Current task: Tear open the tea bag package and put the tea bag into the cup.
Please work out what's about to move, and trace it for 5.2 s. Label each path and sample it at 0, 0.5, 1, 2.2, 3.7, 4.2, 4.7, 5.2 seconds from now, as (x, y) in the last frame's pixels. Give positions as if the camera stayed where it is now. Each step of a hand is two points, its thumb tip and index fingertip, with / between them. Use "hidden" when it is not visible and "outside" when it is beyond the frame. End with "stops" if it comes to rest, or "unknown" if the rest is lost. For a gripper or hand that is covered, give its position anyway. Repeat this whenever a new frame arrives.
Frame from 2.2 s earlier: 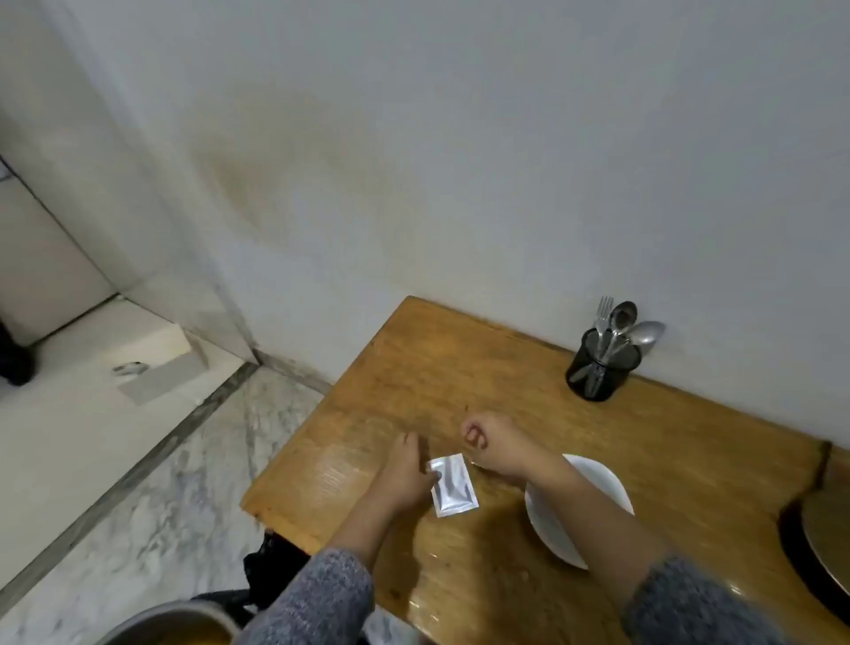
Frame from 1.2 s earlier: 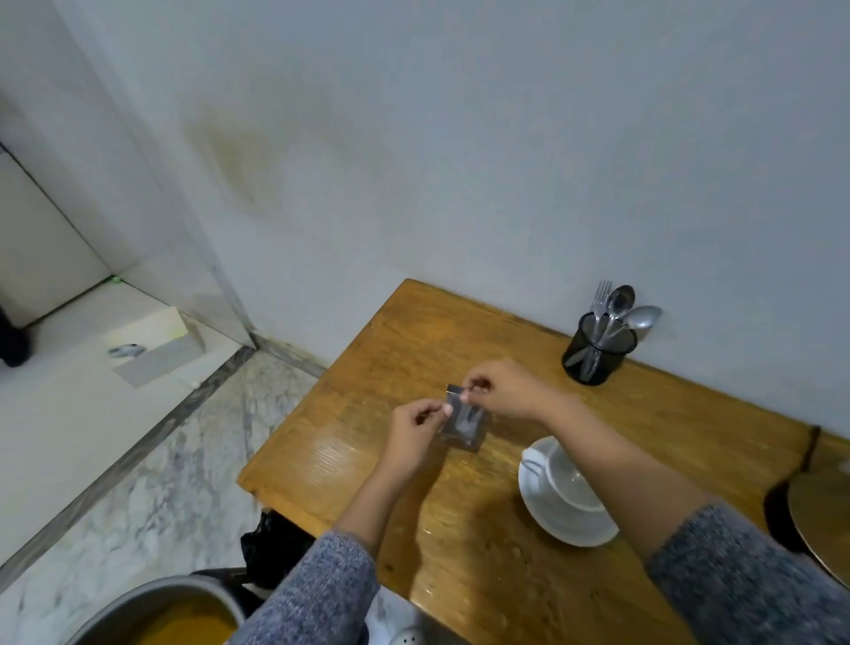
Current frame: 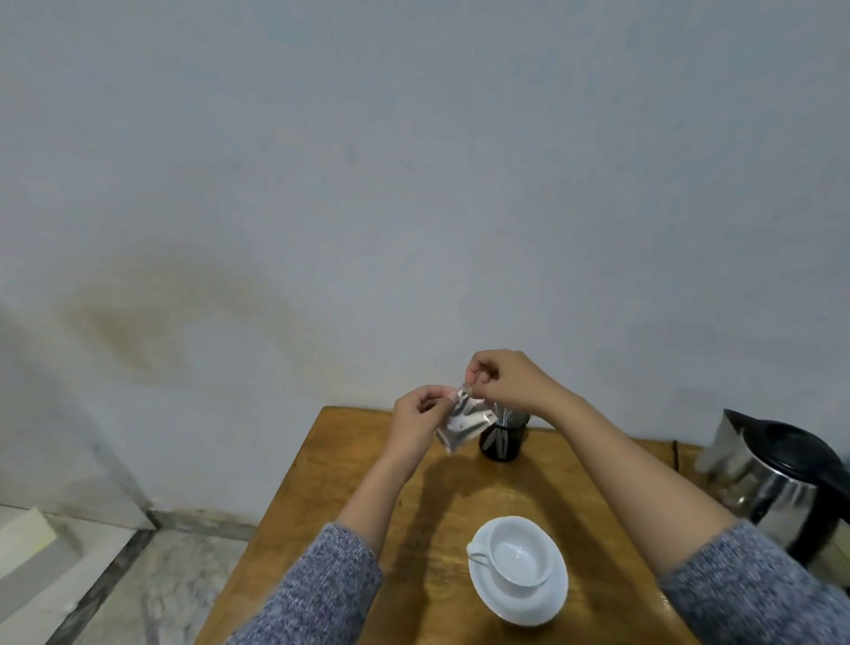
silver foil tea packet: (466, 420) (458, 424) (445, 424) (259, 505) (554, 524) (527, 542) (526, 530) (524, 522)
small silver foil strip: hidden hidden hidden (363, 600) hidden hidden (400, 596) (400, 596)
left hand: (452, 395)/(457, 393) (455, 391)/(463, 393) (443, 393)/(449, 395) (245, 483)/(255, 483) (533, 511)/(540, 482) (515, 521)/(523, 528) (511, 523)/(514, 520) (505, 518)/(507, 515)
right hand: (474, 390)/(468, 389) (461, 391)/(461, 391) (450, 386)/(444, 387) (390, 579)/(377, 576) (566, 527)/(568, 526) (549, 523)/(543, 524) (530, 526)/(545, 538) (530, 527)/(539, 535)

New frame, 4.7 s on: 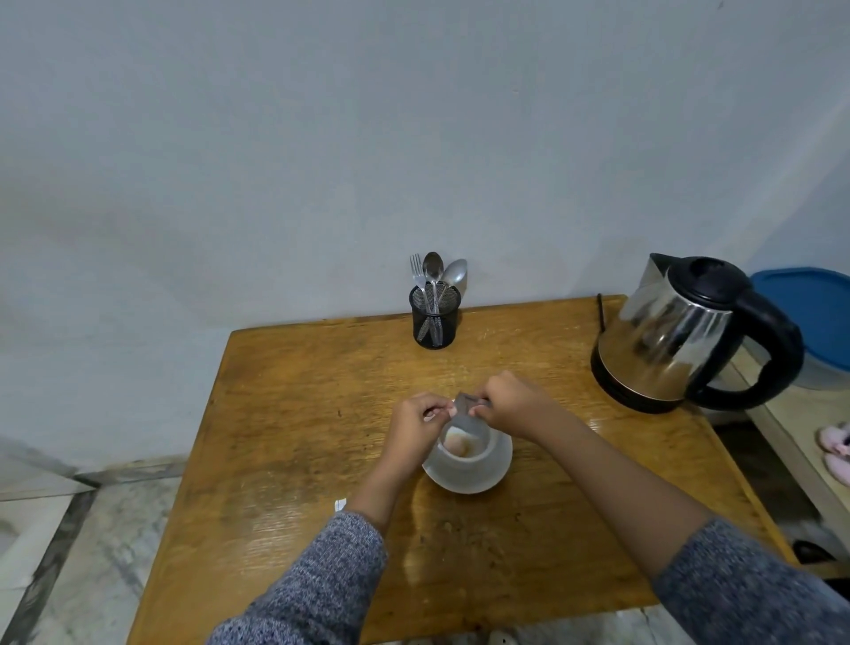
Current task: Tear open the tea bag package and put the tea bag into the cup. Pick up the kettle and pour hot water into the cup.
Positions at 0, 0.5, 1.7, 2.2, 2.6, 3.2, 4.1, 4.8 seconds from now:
silver foil tea packet: (467, 415) (464, 408) (462, 407) (378, 442) (364, 506) (378, 508) (351, 512) (351, 512)
steel electric kettle with black handle: (680, 334) (680, 334) (680, 334) (680, 334) (680, 334) (680, 334) (701, 333) (681, 297)
left hand: (453, 409)/(455, 406) (446, 407)/(448, 403) (443, 412)/(443, 408) (359, 455)/(359, 456) (336, 527)/(345, 525) (363, 493)/(366, 473) (434, 431)/(441, 432) (433, 430)/(445, 433)
right hand: (471, 409)/(487, 417) (471, 410)/(480, 415) (466, 419)/(486, 421) (388, 445)/(391, 440) (380, 507)/(376, 489) (395, 470)/(384, 454) (808, 324)/(772, 339) (766, 257)/(766, 297)

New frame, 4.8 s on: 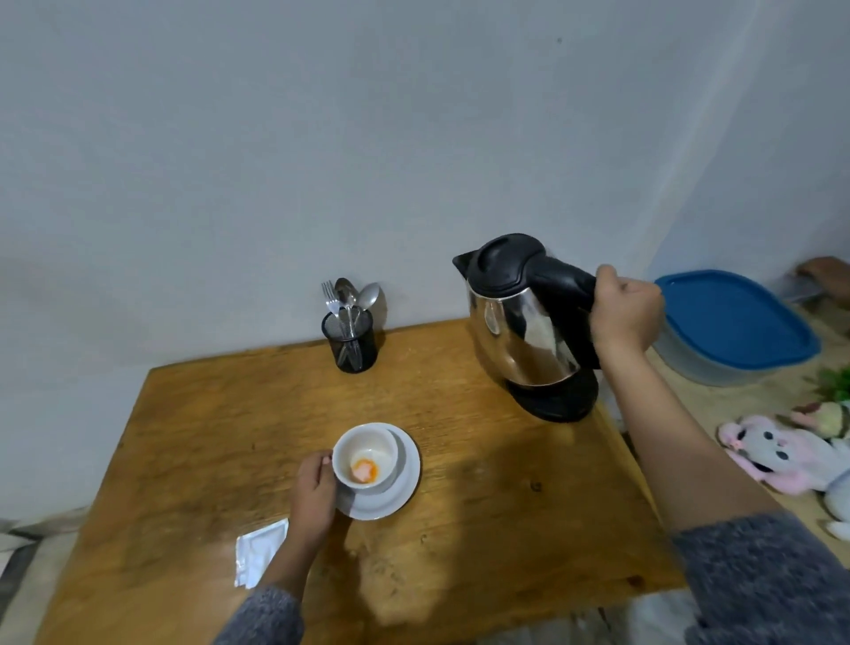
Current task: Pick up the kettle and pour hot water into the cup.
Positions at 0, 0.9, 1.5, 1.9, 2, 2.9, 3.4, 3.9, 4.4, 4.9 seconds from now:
steel electric kettle with black handle: (523, 314) (420, 421) (401, 431) (397, 436) (398, 437) (394, 438) (395, 435) (401, 438) (399, 437) (398, 425)
right hand: (609, 270)/(605, 308) (399, 336)/(416, 356) (371, 347)/(384, 360) (363, 350)/(378, 365) (363, 350)/(377, 361) (360, 349)/(371, 366) (359, 351)/(368, 366) (361, 351)/(373, 362) (352, 352)/(365, 357) (347, 346)/(360, 351)

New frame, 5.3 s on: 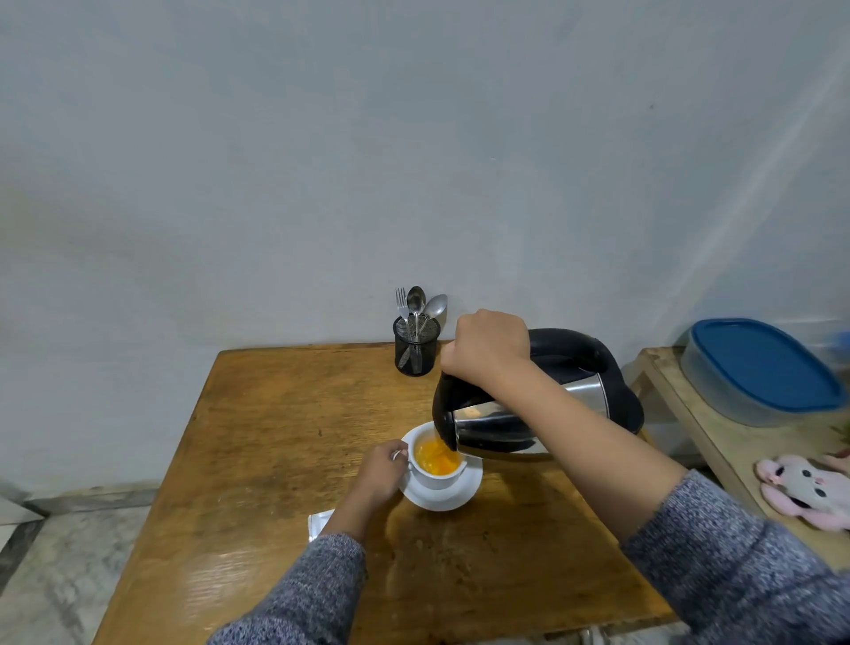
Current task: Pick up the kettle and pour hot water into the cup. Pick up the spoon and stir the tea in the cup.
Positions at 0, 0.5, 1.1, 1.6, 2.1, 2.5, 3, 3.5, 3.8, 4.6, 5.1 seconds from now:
steel electric kettle with black handle: (526, 407) (528, 404) (527, 403) (524, 403) (524, 401) (521, 398) (517, 391) (544, 430) (594, 385) (608, 375) (609, 372)
right hand: (457, 339)/(465, 342) (456, 339)/(464, 341) (455, 340)/(463, 348) (453, 343)/(464, 352) (451, 341)/(462, 339) (443, 345)/(448, 347) (432, 340)/(435, 335) (598, 333)/(607, 365) (724, 364)/(710, 375) (725, 372)/(709, 381) (698, 331)/(688, 324)

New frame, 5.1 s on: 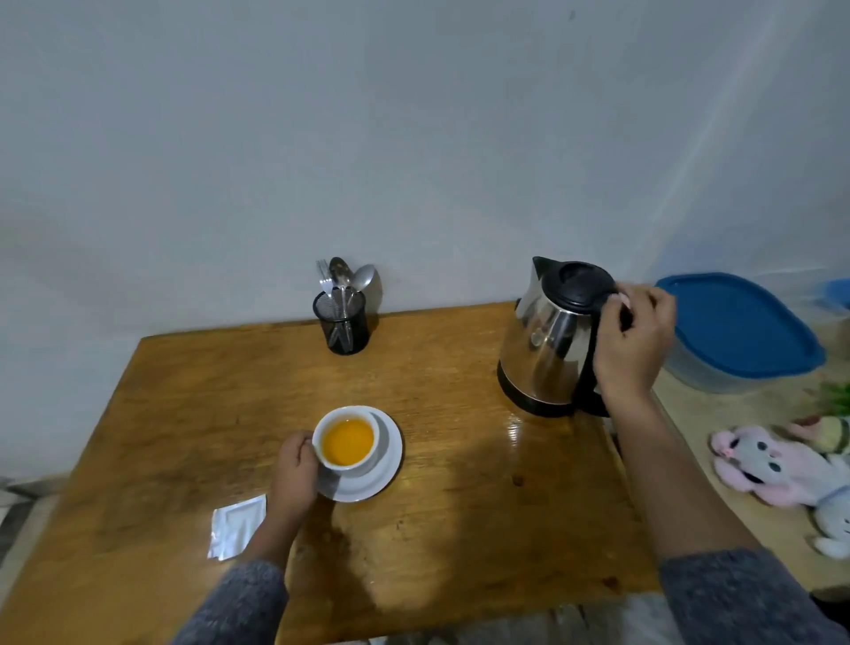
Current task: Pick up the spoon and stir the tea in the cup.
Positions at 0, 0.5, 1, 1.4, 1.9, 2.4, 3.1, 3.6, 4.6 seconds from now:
metal spoon: (343, 295) (343, 295) (341, 292) (342, 279) (338, 382) (351, 431) (339, 434) (344, 421) (332, 437)
right hand: (618, 295)/(613, 288) (359, 304)/(348, 308) (349, 305)/(351, 298) (340, 282)/(348, 289) (357, 371)/(357, 373) (353, 421)/(348, 420) (329, 415)/(330, 423) (330, 411)/(333, 417) (322, 421)/(325, 427)

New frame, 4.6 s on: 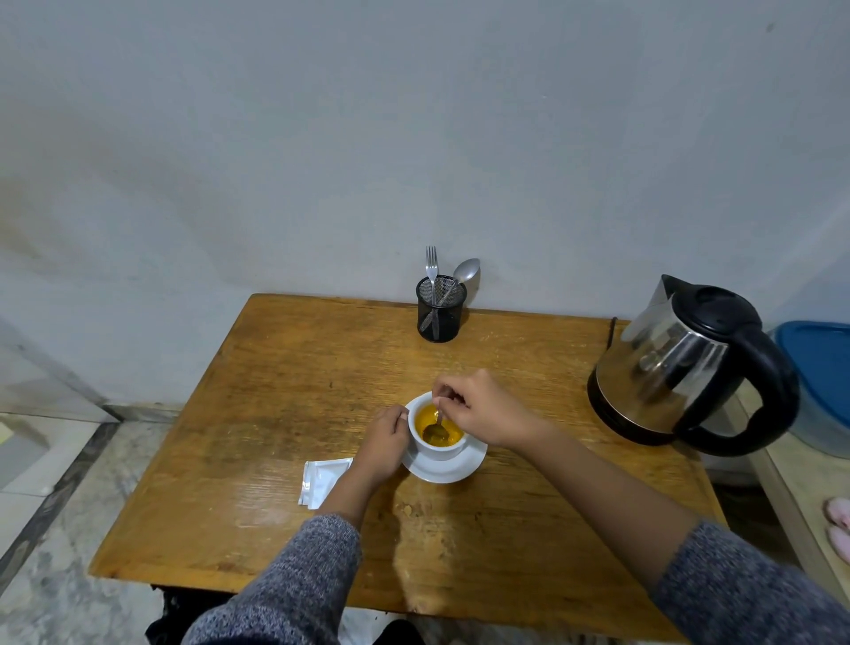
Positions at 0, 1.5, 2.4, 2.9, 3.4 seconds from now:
metal spoon: (438, 416) (453, 408) (542, 423) (522, 441) (521, 445)
left hand: (407, 412)/(419, 422) (406, 415)/(419, 423) (407, 415)/(418, 421) (406, 415)/(417, 415) (402, 417)/(403, 400)
right hand: (434, 398)/(433, 405) (456, 414)/(453, 413) (574, 441)/(571, 436) (522, 491)/(526, 474) (516, 499)/(518, 469)

